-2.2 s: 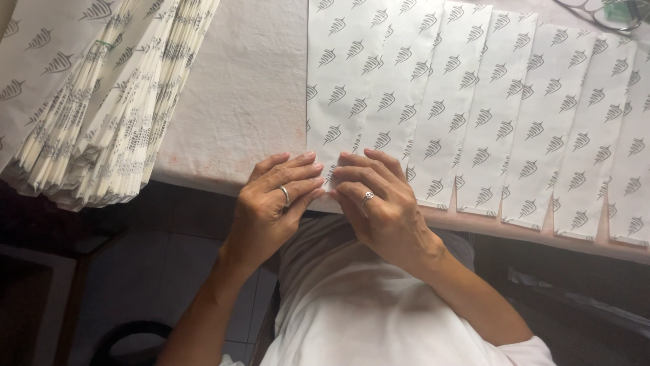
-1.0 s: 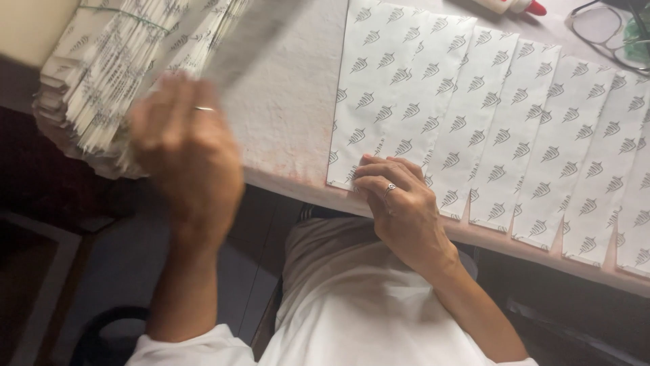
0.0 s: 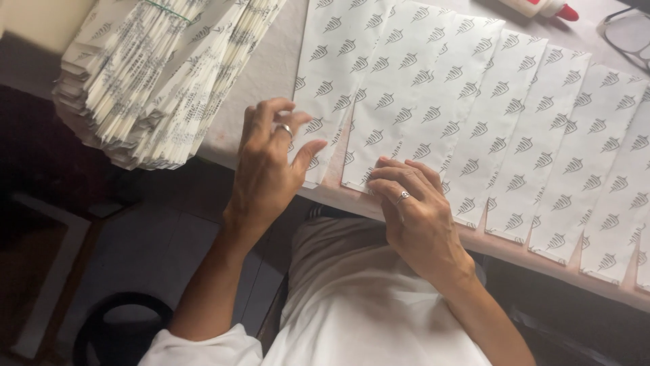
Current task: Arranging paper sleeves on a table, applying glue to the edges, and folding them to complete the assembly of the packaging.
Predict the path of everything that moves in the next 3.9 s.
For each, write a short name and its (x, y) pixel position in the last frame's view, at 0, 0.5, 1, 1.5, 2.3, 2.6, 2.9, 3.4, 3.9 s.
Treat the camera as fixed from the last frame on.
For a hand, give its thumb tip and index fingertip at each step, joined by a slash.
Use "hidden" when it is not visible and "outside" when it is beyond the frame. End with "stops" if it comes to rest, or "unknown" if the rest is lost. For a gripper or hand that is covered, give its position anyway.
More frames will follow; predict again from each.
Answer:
white glue bottle with red nozzle: (526, 5) (526, 5) (526, 5) (528, 4) (531, 3) outside outside outside outside
left hand: (325, 140)/(307, 118) (306, 186)/(306, 166) (302, 176)/(303, 166) (296, 163)/(300, 158) (340, 164)/(345, 166) (560, 208)/(578, 206) outside outside outside
right hand: (382, 193)/(368, 186) (348, 182)/(338, 178) (313, 177)/(309, 176) (323, 168)/(318, 174) (587, 9)/(636, 17) unknown

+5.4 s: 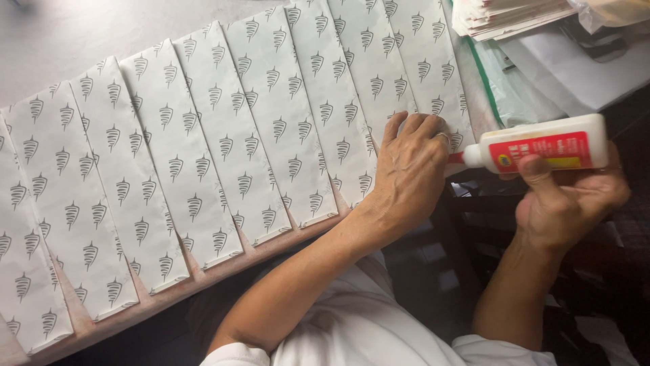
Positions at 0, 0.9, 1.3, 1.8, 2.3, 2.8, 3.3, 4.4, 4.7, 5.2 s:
white glue bottle with red nozzle: (538, 147) (509, 157) (525, 153) (496, 156) (502, 163) (426, 183) (438, 177) (379, 189) (411, 179) (380, 189)
left hand: (423, 156)/(437, 157) (410, 184)/(399, 174) (415, 174)/(403, 169) (427, 171)/(398, 173) (346, 186)/(349, 201) (368, 217)/(359, 191) (338, 188)/(349, 200) (314, 230)/(300, 221) (311, 213)/(299, 216) (279, 215)/(294, 220)
right hand: (529, 152)/(570, 145) (497, 167)/(533, 154) (511, 163)/(551, 151) (487, 165)/(521, 158) (491, 175)/(527, 168) (417, 197)/(455, 184) (429, 194)/(465, 185) (369, 208)/(406, 190) (405, 199)/(449, 171) (374, 206)/(406, 190)

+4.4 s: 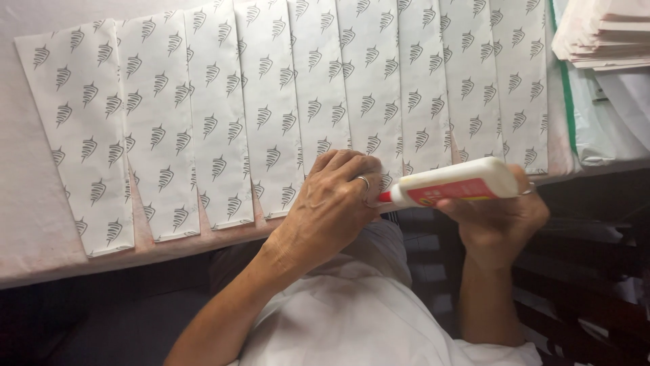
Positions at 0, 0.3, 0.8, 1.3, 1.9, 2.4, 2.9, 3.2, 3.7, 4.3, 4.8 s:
white glue bottle with red nozzle: (453, 185) (479, 185) (448, 187) (445, 183) (426, 181) (405, 185) (394, 183) (385, 179) (335, 190) (348, 187) (392, 185)
left hand: (375, 210)/(371, 197) (379, 193)/(369, 193) (348, 188)/(364, 195) (334, 199)/(322, 202) (335, 202)/(324, 200) (311, 194)/(326, 197) (278, 208)/(270, 216) (269, 200)/(271, 207) (285, 229)/(277, 206) (263, 202)/(270, 208) (233, 201)/(230, 197)
right hand: (440, 200)/(479, 192) (467, 203)/(523, 184) (439, 201)/(475, 193) (440, 203)/(487, 171) (418, 200)/(454, 172) (395, 200)/(435, 179) (393, 202)/(437, 162) (383, 200)/(421, 161) (326, 204)/(359, 184) (339, 204)/(374, 181) (385, 198)/(417, 181)

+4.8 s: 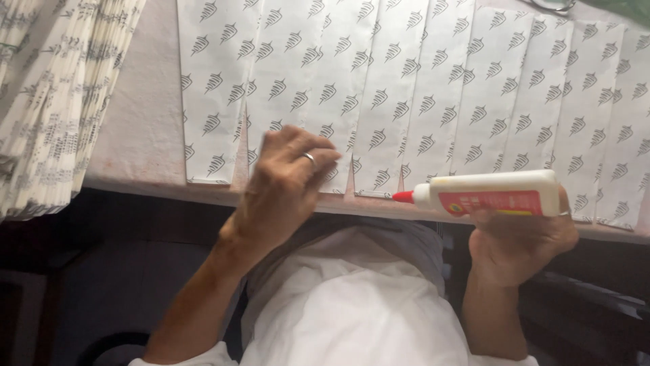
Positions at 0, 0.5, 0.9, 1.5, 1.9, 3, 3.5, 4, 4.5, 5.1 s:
white glue bottle with red nozzle: (487, 194) (394, 174) (413, 171) (390, 173) (402, 166) (335, 161) (375, 160) (279, 143) (272, 142) (250, 142)
left hand: (338, 166)/(340, 161) (320, 199)/(317, 183) (323, 190)/(317, 181) (307, 174)/(315, 176) (272, 166)/(266, 166) (266, 177)/(267, 170) (241, 170)/(247, 156) (202, 184)/(196, 155) (201, 185)/(196, 154) (189, 175)/(195, 155)
right hand: (476, 204)/(517, 197) (382, 189)/(419, 176) (397, 183)/(435, 170) (375, 186)/(413, 170) (387, 181)/(446, 147) (314, 177)/(352, 161) (354, 174)/(390, 163) (250, 168)/(284, 137) (246, 167)/(272, 123) (218, 169)/(248, 137)

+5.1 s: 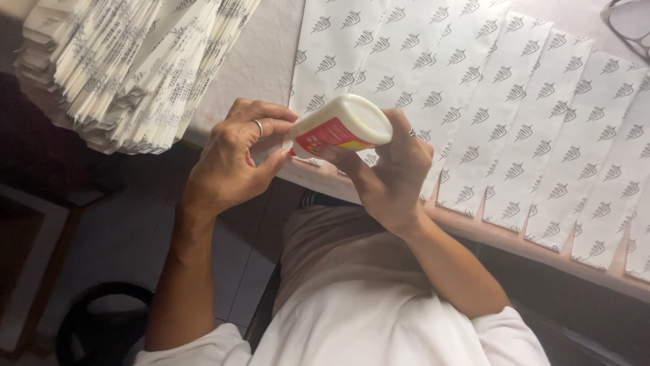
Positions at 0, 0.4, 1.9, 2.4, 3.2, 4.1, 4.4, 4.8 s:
white glue bottle with red nozzle: (338, 129) (358, 133) hidden outside stops
left hand: (291, 147)/(301, 130) (274, 145)/(301, 129) (588, 227)/(537, 221) outside (636, 269)/outside outside (625, 265)/outside (632, 271)/outside
right hand: (329, 148)/(367, 124) (347, 151)/(386, 121) unknown

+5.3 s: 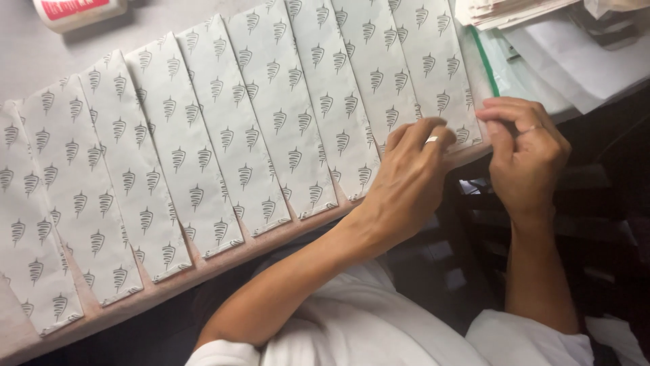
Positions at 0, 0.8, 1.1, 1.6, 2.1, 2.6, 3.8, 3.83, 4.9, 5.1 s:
left hand: (416, 167)/(446, 144) (376, 173)/(389, 179) (376, 178)/(389, 188) (391, 165)/(392, 178) (370, 184)/(393, 157) (370, 184)/(394, 164) (330, 198)/(339, 203) (326, 198)/(341, 202) (366, 191)/(349, 189) (347, 195)/(345, 190)
right hand: (491, 114)/(482, 116) (431, 162)/(431, 157) (430, 163)/(427, 161) (424, 153)/(433, 159) (424, 146)/(429, 147) (418, 148)/(427, 148) (383, 189)/(376, 185) (382, 189)/(375, 184) (365, 179)/(369, 173) (366, 177)/(369, 175)

